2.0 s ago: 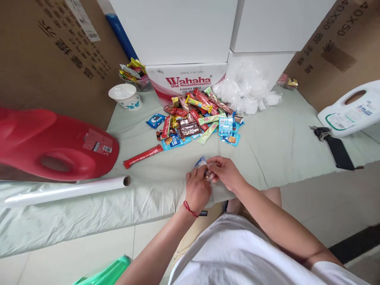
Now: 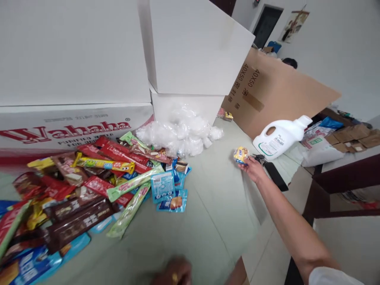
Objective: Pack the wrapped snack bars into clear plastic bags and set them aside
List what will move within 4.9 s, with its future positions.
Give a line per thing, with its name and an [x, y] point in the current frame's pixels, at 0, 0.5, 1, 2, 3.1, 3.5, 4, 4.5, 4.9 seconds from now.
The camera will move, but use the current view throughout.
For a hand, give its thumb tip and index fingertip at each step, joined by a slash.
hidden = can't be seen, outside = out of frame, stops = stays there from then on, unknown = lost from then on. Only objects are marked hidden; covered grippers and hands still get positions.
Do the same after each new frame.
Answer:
blue and yellow snack packet in clear plastic: [240, 156] [225, 116] [229, 120] stops
clear plastic sheet: hidden hidden hidden [147, 222] [144, 216] [145, 211] [145, 224] [138, 235] [150, 242]
right hand: [241, 156]/[244, 157] [230, 117]/[231, 119] unknown

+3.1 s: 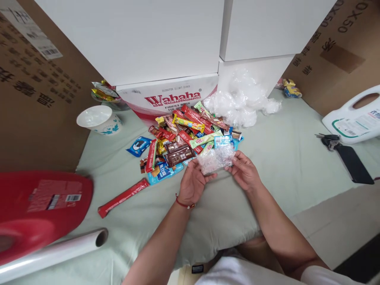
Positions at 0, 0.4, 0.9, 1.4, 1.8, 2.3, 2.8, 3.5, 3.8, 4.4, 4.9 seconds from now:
clear plastic sheet: [215, 158] [215, 156] [215, 164] [212, 169] [220, 175] [224, 177] [224, 169] [228, 180] [225, 180] [215, 172] [213, 173]
left hand: [196, 164]/[202, 162] [210, 169]/[211, 169] [213, 171]/[211, 173] [215, 177]/[212, 180] [214, 181]/[210, 181] [213, 176]/[211, 161] [219, 173]/[215, 176] [198, 161]/[197, 167] [201, 163]/[201, 166] [197, 162]/[198, 169] [192, 163]/[194, 167]
right hand: [232, 159]/[232, 159] [230, 159]/[232, 159] [230, 164]/[231, 159] [219, 176]/[218, 170] [224, 170]/[225, 172] [231, 167]/[233, 171] [227, 180]/[236, 160] [258, 184]/[259, 183] [266, 175]/[268, 175] [212, 166]/[209, 167] [232, 189]/[225, 185]

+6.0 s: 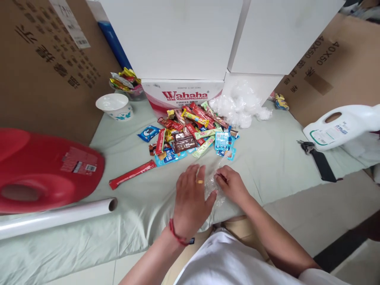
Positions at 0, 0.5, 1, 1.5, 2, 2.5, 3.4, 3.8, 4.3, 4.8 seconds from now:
clear plastic sheet: [214, 187] [210, 194] [213, 194] [214, 195] [212, 194] [208, 200] [210, 199] [212, 200] [210, 201] [208, 187]
left hand: [213, 186]/[205, 169] [195, 172]/[196, 181] [203, 183]/[202, 183] [201, 168]/[203, 179] [194, 166]/[199, 177] [191, 163]/[195, 170] [202, 170]/[199, 170] [203, 168]/[204, 174] [202, 171]/[199, 175] [175, 182]/[169, 185]
right hand: [218, 176]/[215, 178] [223, 182]/[224, 183] [215, 165]/[219, 170] [218, 166]/[216, 171] [216, 166]/[219, 171] [225, 167]/[224, 168] [215, 166]/[214, 162] [214, 173]/[212, 160] [216, 172]/[217, 159] [228, 163]/[229, 159]

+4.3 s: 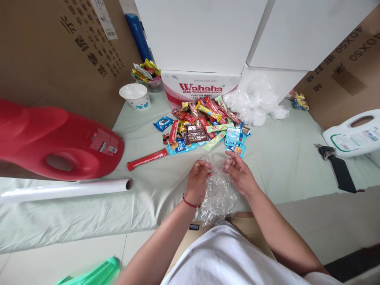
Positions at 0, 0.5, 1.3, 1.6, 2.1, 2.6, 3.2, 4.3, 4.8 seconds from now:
clear plastic sheet: [217, 192] [215, 180] [212, 177] [213, 179] [205, 175] [207, 179] [208, 184] [208, 186] [211, 183]
left hand: [211, 163]/[208, 167] [185, 170]/[179, 173] [206, 172]/[199, 185] [196, 188]/[190, 193] [172, 196]/[165, 201] [192, 193]/[195, 208] [185, 220]/[180, 230] [175, 161]/[170, 160] [204, 162]/[204, 155]
right hand: [225, 165]/[226, 153] [237, 159]/[238, 155] [230, 155]/[232, 151] [232, 154]/[233, 152] [230, 151]/[230, 149] [229, 151]/[230, 150] [230, 152]/[232, 152] [233, 156]/[233, 156] [231, 153]/[232, 153]

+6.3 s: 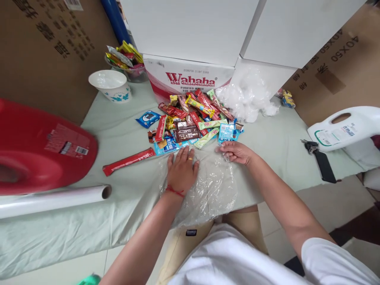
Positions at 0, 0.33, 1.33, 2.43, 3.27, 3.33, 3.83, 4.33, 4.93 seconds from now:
right hand: [221, 150]/[225, 147] [216, 150]/[215, 147] [226, 147]/[224, 145] [224, 145]/[229, 145] [228, 152]/[228, 150] [230, 149]/[230, 148] [229, 154]/[226, 149] [230, 161]/[227, 157] [240, 197]/[240, 198]

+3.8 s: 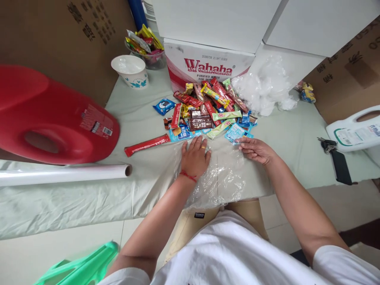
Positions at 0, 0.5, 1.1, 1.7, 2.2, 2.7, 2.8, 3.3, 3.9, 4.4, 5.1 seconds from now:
clear plastic sheet: [214, 173] [217, 173] [216, 174] [217, 175] [217, 178] [219, 180] [218, 181] [220, 177] [218, 178] [214, 178] [211, 177]
dark brown wrapped snack bars: [200, 120] [200, 120] [200, 120] [200, 120] [200, 120] [200, 120] [200, 120] [199, 120] [201, 119] [243, 176] [217, 164]
left hand: [210, 151]/[208, 140] [210, 149]/[208, 140] [210, 150]/[207, 140] [209, 150]/[207, 140] [208, 151]/[207, 143] [208, 154]/[208, 144] [208, 154]/[208, 144] [208, 153]/[209, 144] [208, 152]/[208, 143] [206, 149]/[209, 143] [204, 142]/[209, 142]
right hand: [242, 145]/[239, 141] [243, 152]/[239, 149] [250, 187]/[250, 189] [260, 196]/[263, 201] [237, 173]/[235, 160] [214, 132]/[208, 125] [205, 129]/[200, 117] [207, 128]/[202, 114] [206, 125]/[207, 117] [245, 174]/[233, 172] [222, 171]/[222, 162]

